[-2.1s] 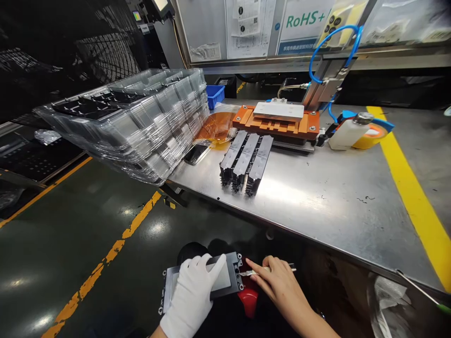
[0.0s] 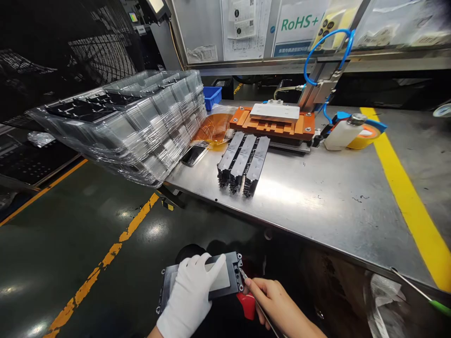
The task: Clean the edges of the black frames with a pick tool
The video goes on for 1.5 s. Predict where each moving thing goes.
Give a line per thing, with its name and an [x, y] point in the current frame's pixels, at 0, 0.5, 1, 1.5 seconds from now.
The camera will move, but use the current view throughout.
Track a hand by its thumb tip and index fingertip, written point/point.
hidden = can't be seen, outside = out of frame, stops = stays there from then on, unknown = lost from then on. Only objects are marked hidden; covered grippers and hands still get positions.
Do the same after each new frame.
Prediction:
black plastic frame with silver panel: [200, 281] [211, 273] [219, 275] [222, 277]
slim metal pick tool: [261, 303] [257, 295] [258, 282] [264, 286]
left hand: [200, 283]/[221, 255] [179, 268]/[213, 259] [221, 283]/[226, 283] [218, 277]/[227, 275]
right hand: [243, 278]/[244, 304] [258, 286]/[247, 302] [249, 288]/[246, 290] [240, 322]/[252, 297]

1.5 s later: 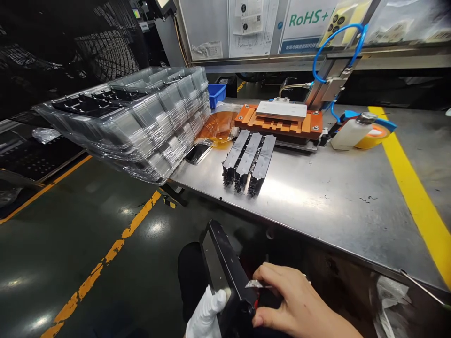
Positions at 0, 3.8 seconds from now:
black plastic frame with silver panel: [227, 275] [212, 268]
slim metal pick tool: [271, 284] [272, 263]
left hand: [223, 274]/[231, 273] [216, 262]/[231, 262]
right hand: [248, 320]/[259, 296] [289, 256]/[272, 265]

